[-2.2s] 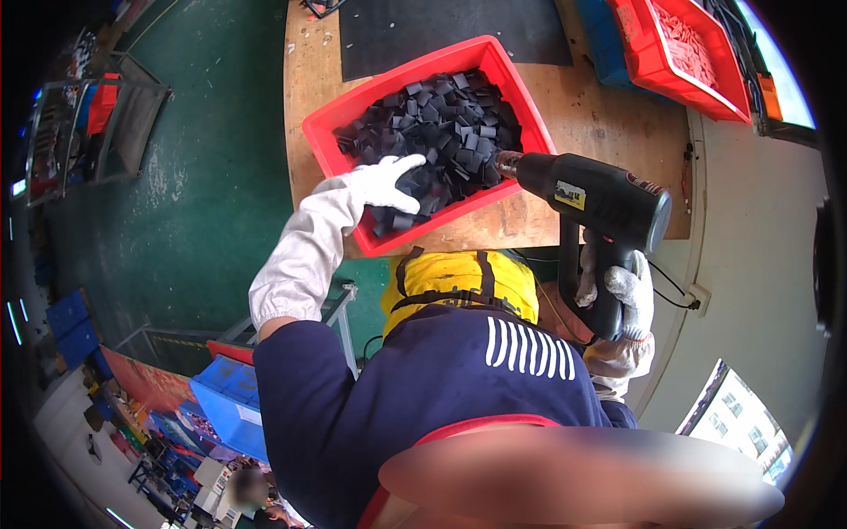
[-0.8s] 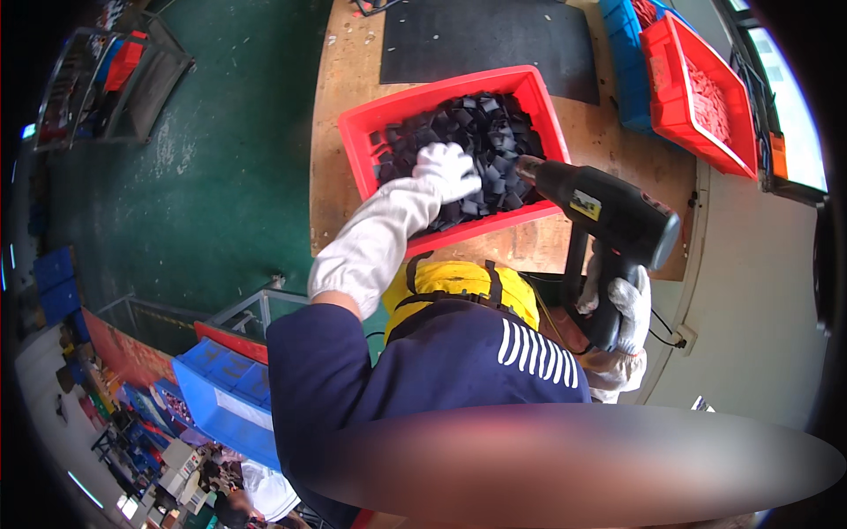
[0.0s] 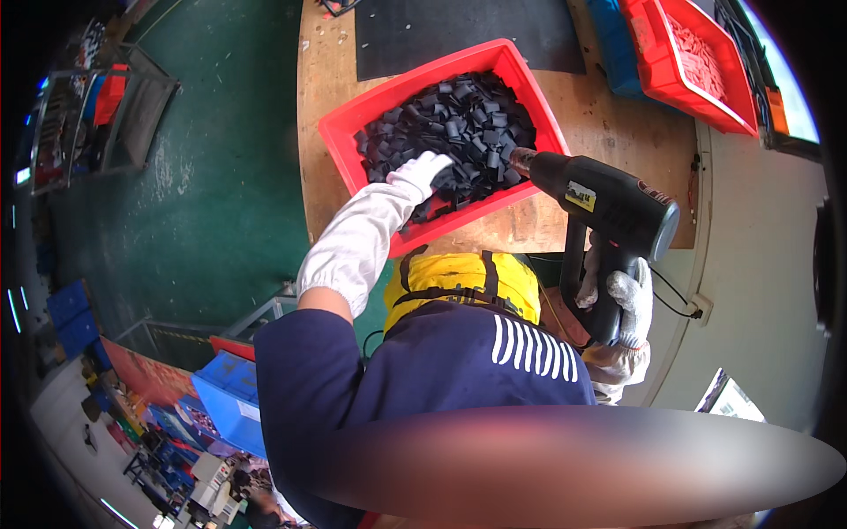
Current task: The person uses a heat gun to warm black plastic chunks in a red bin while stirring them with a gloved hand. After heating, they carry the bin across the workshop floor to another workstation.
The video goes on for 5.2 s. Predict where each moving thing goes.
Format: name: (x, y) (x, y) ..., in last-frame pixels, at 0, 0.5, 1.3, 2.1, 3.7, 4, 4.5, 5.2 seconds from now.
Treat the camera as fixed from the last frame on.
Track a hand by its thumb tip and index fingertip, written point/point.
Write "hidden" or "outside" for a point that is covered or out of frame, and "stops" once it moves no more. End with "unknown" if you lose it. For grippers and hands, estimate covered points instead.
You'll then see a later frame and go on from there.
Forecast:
black heat gun: (609, 202) (605, 207) (571, 194) (594, 212) (623, 201) (625, 210) (612, 194) (624, 208)
pile of black plastic chunks: (447, 140) (448, 145) (442, 138) (450, 147) (457, 157) (453, 136) (454, 152) (453, 146)
left hand: (428, 186)/(452, 161) (395, 162)/(366, 133) (419, 220)/(448, 188) (383, 202)/(402, 161) (466, 146)/(478, 116) (449, 159)/(468, 146) (460, 141)/(463, 126) (430, 177)/(433, 169)
right hand: (619, 276)/(601, 234) (618, 283)/(596, 237) (594, 272)/(572, 231) (610, 288)/(588, 242) (630, 277)/(609, 241) (630, 288)/(608, 257) (625, 270)/(603, 231) (632, 279)/(609, 246)

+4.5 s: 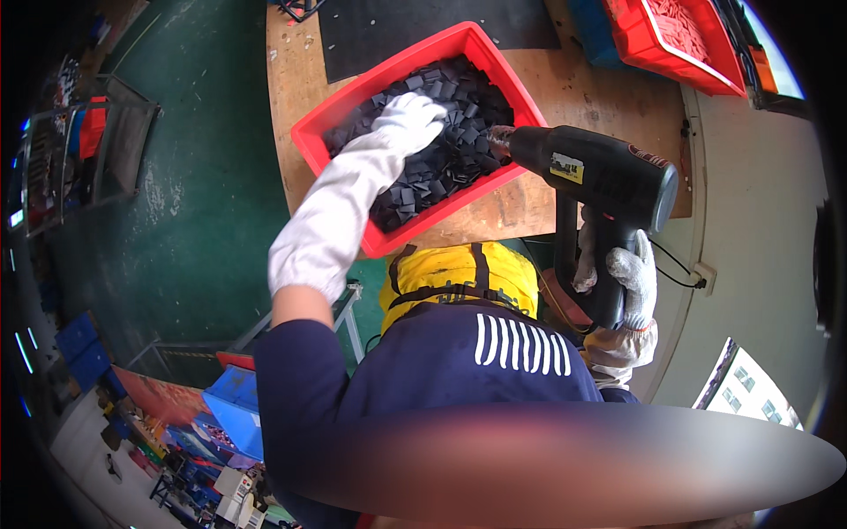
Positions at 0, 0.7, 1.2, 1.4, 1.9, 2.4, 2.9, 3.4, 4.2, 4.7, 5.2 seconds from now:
black heat gun: (597, 171) (611, 184) (615, 189) (616, 187) (615, 188) (603, 183) (579, 157) (588, 178) (592, 178) (569, 168) (602, 174)
pile of black plastic chunks: (434, 143) (431, 137) (430, 129) (434, 138) (427, 130) (427, 141) (422, 141) (426, 132) (430, 136) (425, 138) (419, 125)
left hand: (439, 132)/(441, 116) (411, 171)/(414, 162) (449, 150)/(448, 134) (414, 147)/(413, 133) (451, 160)/(451, 152) (397, 141)/(401, 126) (357, 136)/(362, 123) (418, 213)/(453, 190) (413, 152)/(407, 96) (378, 175)/(359, 122) (473, 173)/(504, 145)
right hand: (616, 251)/(592, 211) (626, 259)/(600, 226) (628, 262)/(601, 224) (629, 260)/(603, 227) (629, 258)/(605, 226) (623, 260)/(594, 222) (582, 244)/(564, 200) (600, 255)/(583, 219) (610, 258)/(586, 219) (589, 252)/(569, 212) (609, 248)/(595, 218)

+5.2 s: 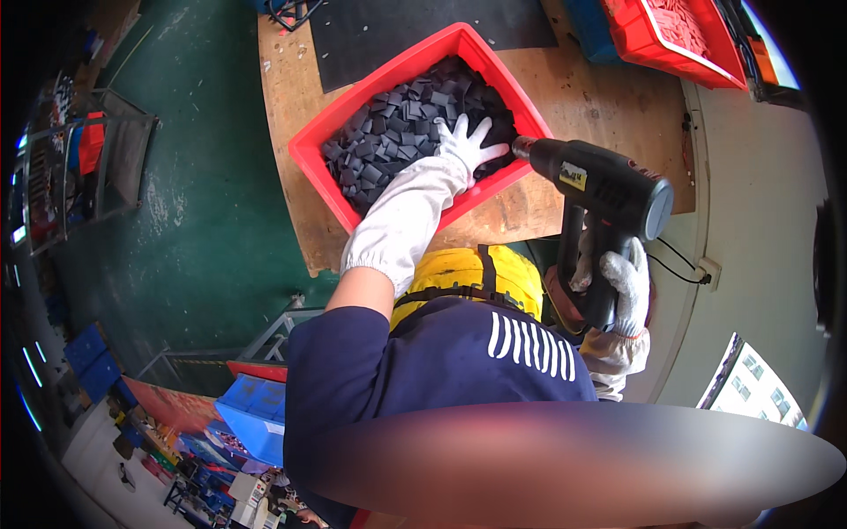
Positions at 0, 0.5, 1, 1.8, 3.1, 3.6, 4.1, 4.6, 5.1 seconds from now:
black heat gun: (601, 183) (604, 184) (582, 177) (630, 189) (651, 226) (635, 217) (636, 223) (628, 208) (635, 210)
pile of black plastic chunks: (416, 132) (420, 138) (421, 143) (439, 145) (426, 142) (426, 127) (430, 118) (434, 130) (410, 115)
left hand: (473, 177)/(502, 148) (447, 151)/(456, 125) (380, 151)/(356, 122) (459, 126)/(456, 99) (396, 143)/(383, 113) (420, 209)/(473, 179) (460, 126)/(455, 104) (432, 120)/(420, 67) (459, 139)/(485, 113)
right hand: (608, 259)/(594, 226) (612, 260)/(591, 233) (607, 260)/(577, 212) (645, 274)/(617, 228) (667, 308)/(639, 253) (651, 295)/(620, 248) (644, 299)/(624, 247) (644, 287)/(617, 231) (656, 282)/(626, 227)

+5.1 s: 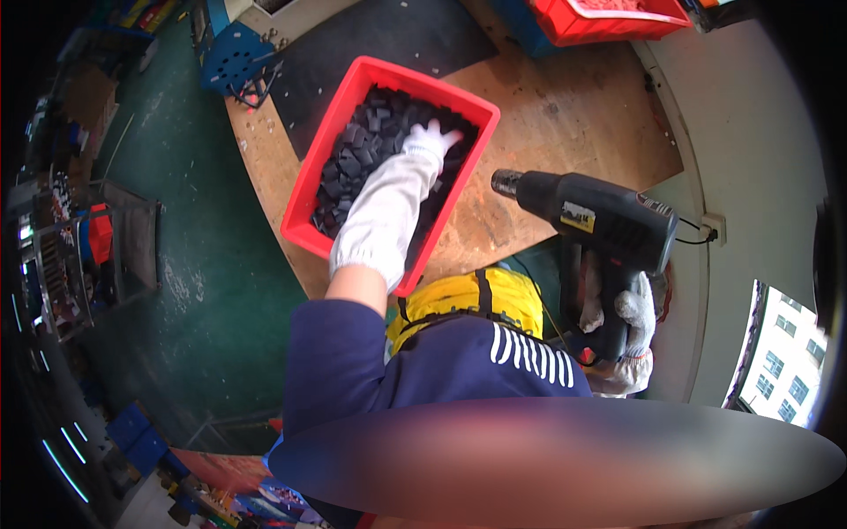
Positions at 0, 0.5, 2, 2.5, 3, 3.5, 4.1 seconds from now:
black heat gun: (602, 216) (581, 210) (602, 199) (579, 195) (548, 197) (557, 200) (555, 204)
pile of black plastic chunks: (384, 159) (390, 187) (374, 180) (387, 194) (373, 187) (382, 182) (383, 192)
left hand: (436, 171)/(456, 139) (373, 194)/(371, 175) (448, 193)/(455, 171) (381, 225)/(367, 169) (426, 191)/(396, 159) (392, 280)/(417, 231) (380, 207)/(346, 173)
right hand: (632, 291)/(599, 234) (612, 290)/(579, 240) (636, 287)/(595, 232) (616, 282)/(584, 228) (600, 290)/(564, 230) stops

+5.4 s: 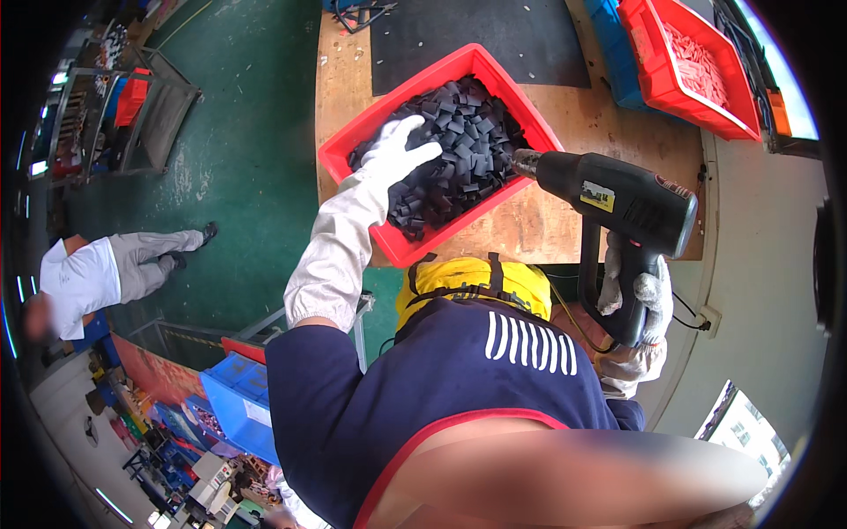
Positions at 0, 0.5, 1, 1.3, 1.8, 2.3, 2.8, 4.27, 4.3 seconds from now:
black heat gun: (622, 198) (640, 193) (636, 201) (621, 206) (616, 184) (614, 177) (626, 183) (636, 251) (636, 250)
pile of black plastic chunks: (445, 156) (447, 139) (451, 153) (445, 152) (450, 153) (451, 157) (467, 170) (458, 159) (458, 158)
left hand: (434, 151)/(417, 119) (462, 190)/(487, 165) (438, 141)/(436, 119) (407, 119)/(391, 106) (423, 126)/(412, 119) (431, 160)/(435, 144) (471, 167)/(460, 135) (443, 191)/(428, 181) (443, 186)/(430, 179)
right hand: (643, 276)/(618, 229) (648, 284)/(626, 244) (647, 288)/(623, 248) (644, 281)/(617, 233) (645, 280)/(622, 233) (648, 278)/(623, 233) (649, 278)/(620, 232) (642, 288)/(615, 242) (643, 287)/(616, 242)

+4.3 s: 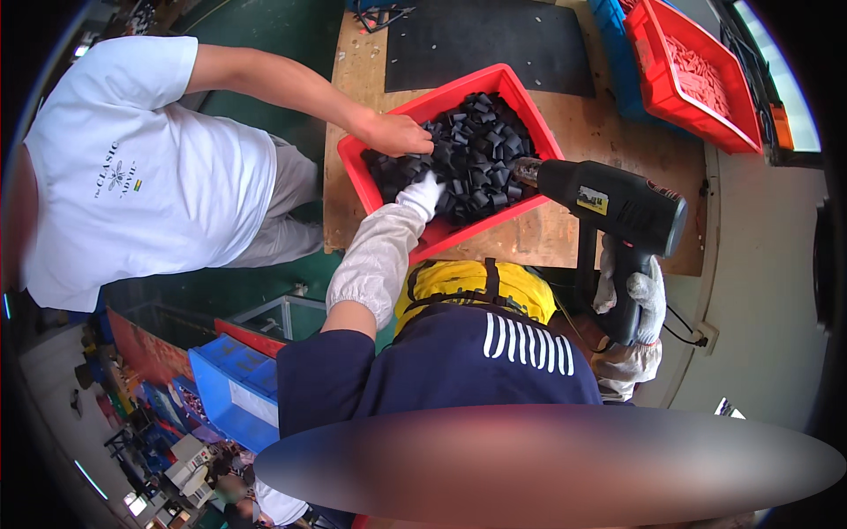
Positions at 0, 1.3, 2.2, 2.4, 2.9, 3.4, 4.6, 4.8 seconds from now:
black heat gun: (615, 202) (618, 201) (610, 183) (609, 184) (605, 188) (605, 188) (600, 193) (583, 200)
red bin of black chunks: (451, 161) (451, 161) (451, 161) (451, 161) (451, 161) (454, 165) (426, 221) (424, 222)
pile of black plastic chunks: (461, 161) (455, 168) (455, 168) (455, 168) (455, 168) (457, 169) (430, 220) (428, 220)
left hand: (443, 187)/(432, 180) (408, 229)/(410, 208) (348, 274)/(350, 267) (348, 267)/(350, 260) (357, 262)/(357, 255) (378, 201)/(359, 198) (348, 269)/(335, 259) (347, 269)/(333, 260)
right hand: (635, 277)/(609, 236) (616, 226)/(622, 214) (590, 216)/(610, 199) (587, 216)/(607, 205) (586, 223)/(603, 210) (566, 151)/(581, 140) (591, 232)/(609, 206) (587, 237)/(596, 213)

